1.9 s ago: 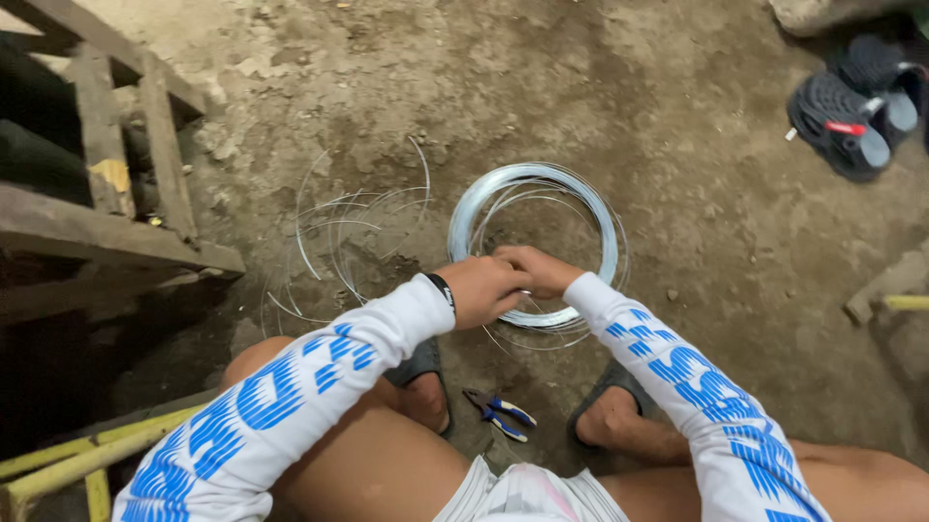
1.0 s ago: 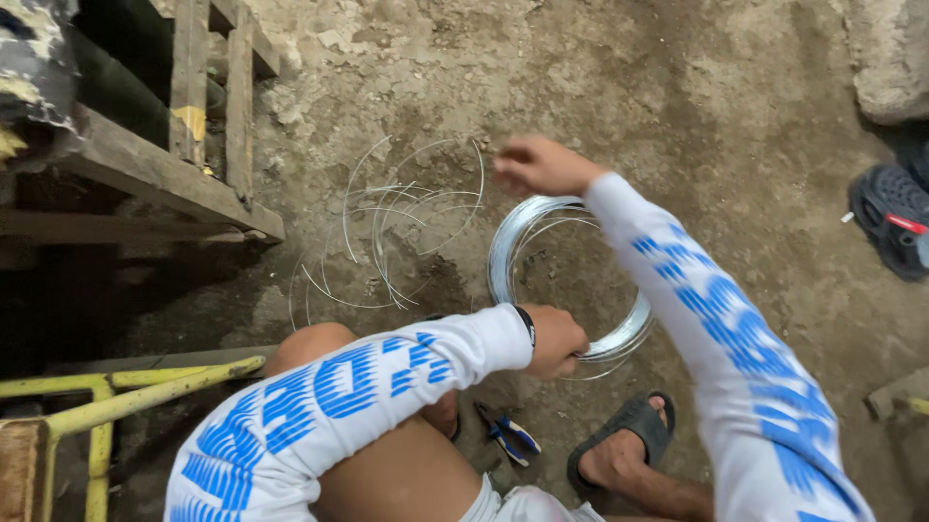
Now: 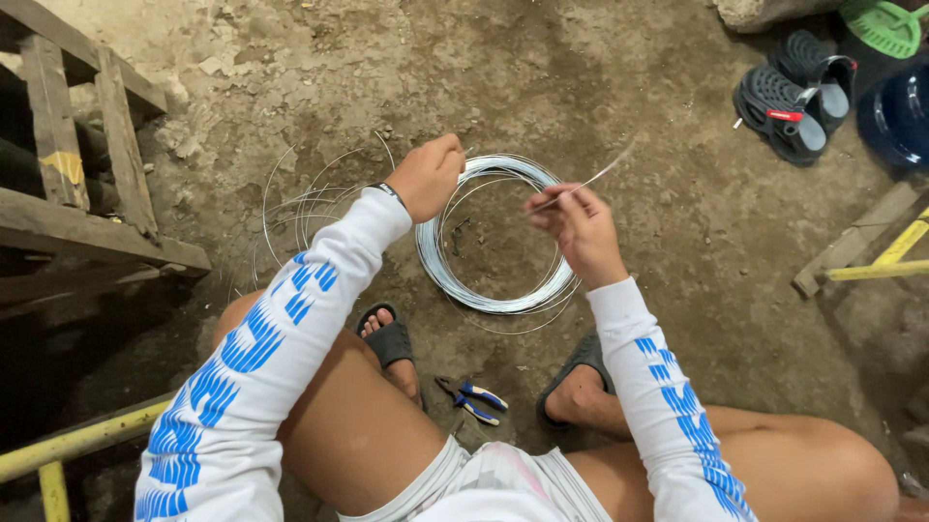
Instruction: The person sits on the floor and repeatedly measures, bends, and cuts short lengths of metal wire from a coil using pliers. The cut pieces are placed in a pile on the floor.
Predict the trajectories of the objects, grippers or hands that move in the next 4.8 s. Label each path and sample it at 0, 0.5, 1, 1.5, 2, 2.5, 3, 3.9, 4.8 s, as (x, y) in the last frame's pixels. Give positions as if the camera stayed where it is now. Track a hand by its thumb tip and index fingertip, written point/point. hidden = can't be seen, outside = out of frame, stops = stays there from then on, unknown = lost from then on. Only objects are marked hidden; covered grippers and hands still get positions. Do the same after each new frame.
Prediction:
length of thin metal wire: (584, 186) (644, 163) (491, 155) (460, 191) (475, 211) (463, 206) (420, 199) (455, 201) (444, 230)
left hand: (460, 151)/(461, 160) (462, 150)/(465, 157) (468, 143)/(478, 148) (436, 176)/(451, 177) (419, 173)/(432, 171) (417, 170)/(430, 169) (396, 162)/(407, 158) (473, 263)/(473, 259) (449, 257)/(450, 254)
right hand: (567, 194)/(552, 190) (630, 156)/(619, 139) (537, 169)/(520, 147) (482, 223)/(466, 203) (512, 207)/(480, 211) (523, 248)/(506, 243) (458, 259)/(450, 259) (477, 233)/(470, 234) (470, 240)/(463, 240)

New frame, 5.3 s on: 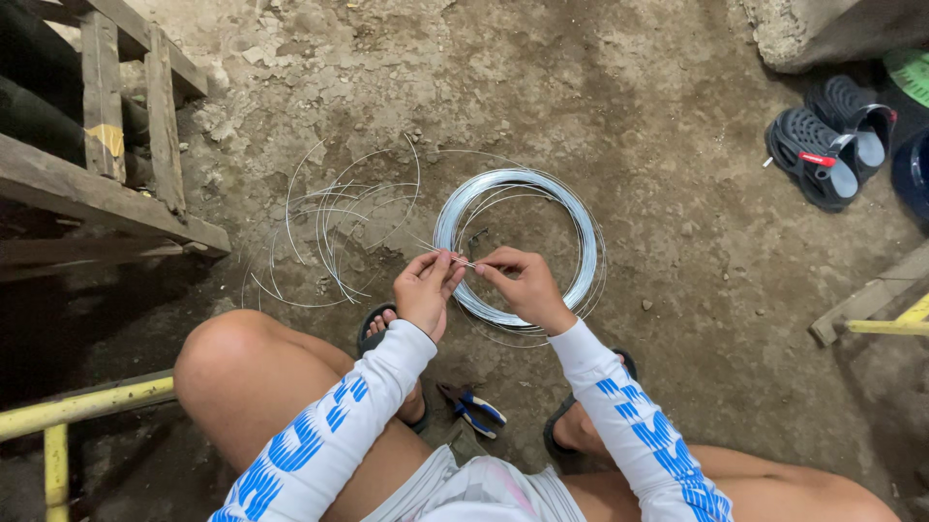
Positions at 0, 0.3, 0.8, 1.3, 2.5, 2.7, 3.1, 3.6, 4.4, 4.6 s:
length of thin metal wire: (462, 262) (464, 259) (488, 273) (530, 257) (536, 249) (536, 249) (538, 244) (530, 237) stops
left hand: (442, 256)/(445, 254) (436, 253)/(441, 252) (479, 283)/(465, 272) (513, 270)/(513, 275) (532, 257)/(538, 262) (531, 258)/(535, 263) (531, 256)/(533, 261) (524, 243)/(527, 243) stops
right hand: (480, 270)/(476, 266) (486, 271)/(481, 268) (507, 273)/(506, 270) (537, 266)/(537, 247) (547, 251)/(541, 247) (550, 248)/(548, 242) (554, 236)/(554, 236) (540, 238)/(538, 238) (544, 232)/(544, 219) (542, 231)/(541, 220)

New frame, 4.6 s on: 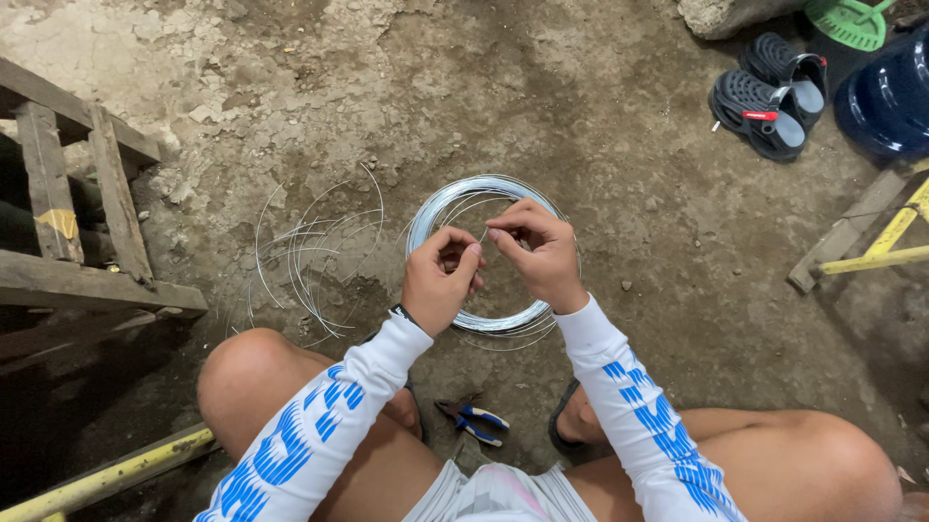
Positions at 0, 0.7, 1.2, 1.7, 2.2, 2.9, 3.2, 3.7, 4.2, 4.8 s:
length of thin metal wire: (482, 238) (483, 242) (485, 246) (485, 245) (485, 245) (496, 230) (506, 221) (524, 244) (534, 252) (521, 190)
left hand: (477, 248)/(477, 249) (479, 251)/(479, 253) (481, 253)/(481, 253) (481, 252)/(482, 253) (482, 250)/(481, 252) (485, 248)/(484, 245) (489, 251)/(493, 248) (501, 265)/(502, 272) (514, 284)/(522, 285) (474, 244)/(471, 220)
right hand: (493, 235)/(490, 224) (491, 238)/(492, 232) (490, 240)/(493, 241) (489, 242)/(492, 242) (490, 239)/(491, 240) (513, 212)/(515, 214) (528, 204)/(530, 210) (546, 218)/(548, 220) (556, 220)/(553, 223) (571, 151)/(568, 153)

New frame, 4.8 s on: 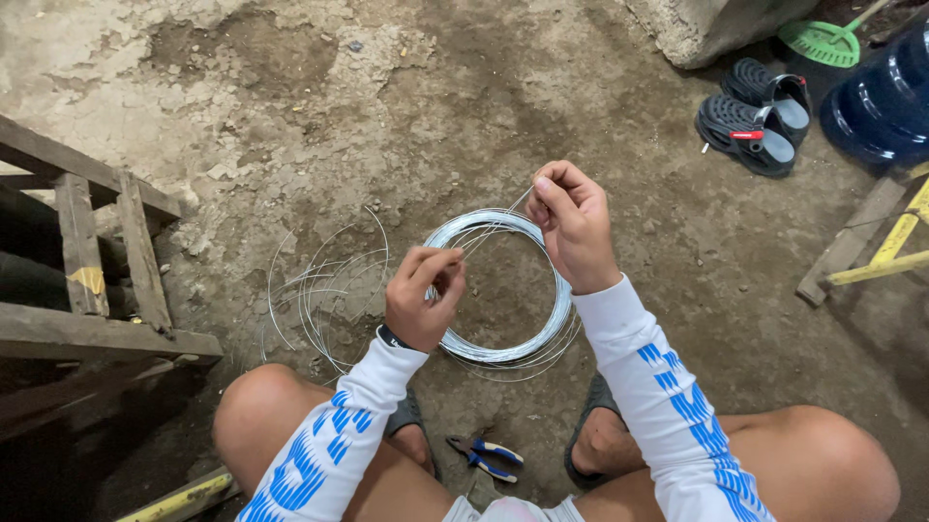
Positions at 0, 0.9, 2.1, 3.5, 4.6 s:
length of thin metal wire: (501, 220) (493, 253) (509, 251) (496, 258) (499, 257)
left hand: (462, 272)/(457, 250) (476, 265)/(486, 259) (491, 275)/(495, 275) (480, 268)/(490, 264) (482, 276)/(487, 277)
right hand: (542, 183)/(540, 184) (505, 230)/(508, 232) (525, 226)/(529, 231) (508, 242)/(511, 243) (514, 243)/(517, 243)

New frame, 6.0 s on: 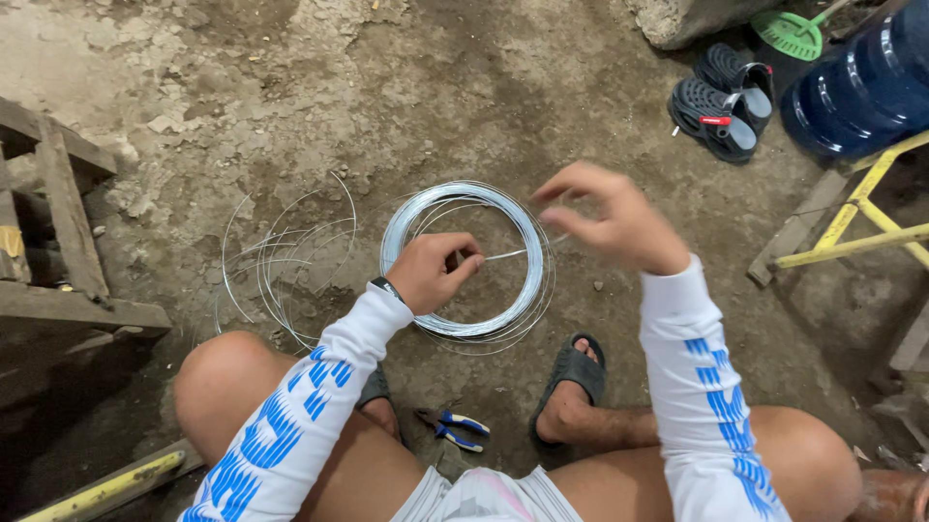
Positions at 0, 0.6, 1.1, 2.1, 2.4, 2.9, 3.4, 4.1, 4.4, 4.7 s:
length of thin metal wire: (496, 257) (487, 266) (464, 268) (446, 280) (452, 282) (444, 270) (452, 282) (450, 266) stops
left hand: (480, 261)/(475, 258) (484, 275)/(484, 266) (464, 286)/(452, 276) (430, 276)/(434, 275) (451, 285)/(455, 284) (466, 291)/(469, 290) (442, 277)/(446, 276) (464, 287)/(468, 284) (464, 285)/(468, 283) (453, 283)/(457, 279)
right hand: (549, 222)/(543, 200) (492, 278)/(492, 271) (481, 273)/(482, 271) (487, 299)/(489, 297) (502, 319)/(501, 316) (471, 300)/(473, 292) (489, 310)/(490, 309) (475, 302)/(474, 295) (476, 298)/(476, 298) (476, 305)/(477, 305)

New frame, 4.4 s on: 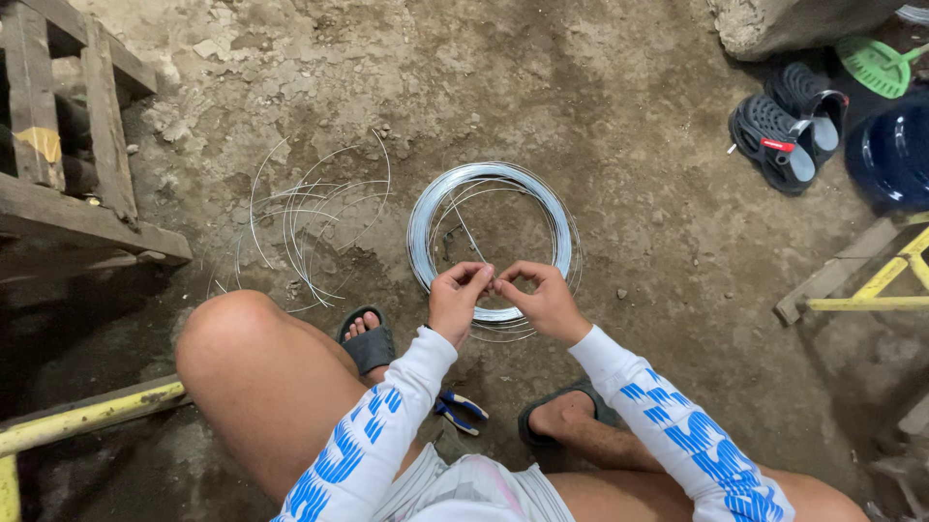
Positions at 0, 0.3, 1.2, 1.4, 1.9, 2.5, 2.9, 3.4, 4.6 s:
blue and white handled pliers: (457, 409) (457, 409) (457, 409) (457, 409) (457, 409) (448, 413) (446, 412) (527, 370) (517, 292)
length of thin metal wire: (475, 246) (471, 247) (470, 250) (473, 245) (471, 248) (478, 243) (478, 244) (487, 250) (501, 254)
left hand: (486, 270)/(490, 268) (475, 265)/(480, 262) (469, 264)/(473, 263) (471, 266)/(474, 265) (468, 268)/(470, 265) (472, 269)/(476, 266) (474, 271)/(477, 267) (481, 277)/(484, 274) (493, 288)/(495, 285)
right hand: (498, 287)/(497, 286) (496, 293)/(497, 292) (485, 302)/(487, 297) (482, 306)/(483, 301) (526, 375)/(527, 369) (461, 429)/(462, 392) (461, 435)/(460, 397) (543, 384)/(558, 382) (554, 313)/(552, 304)

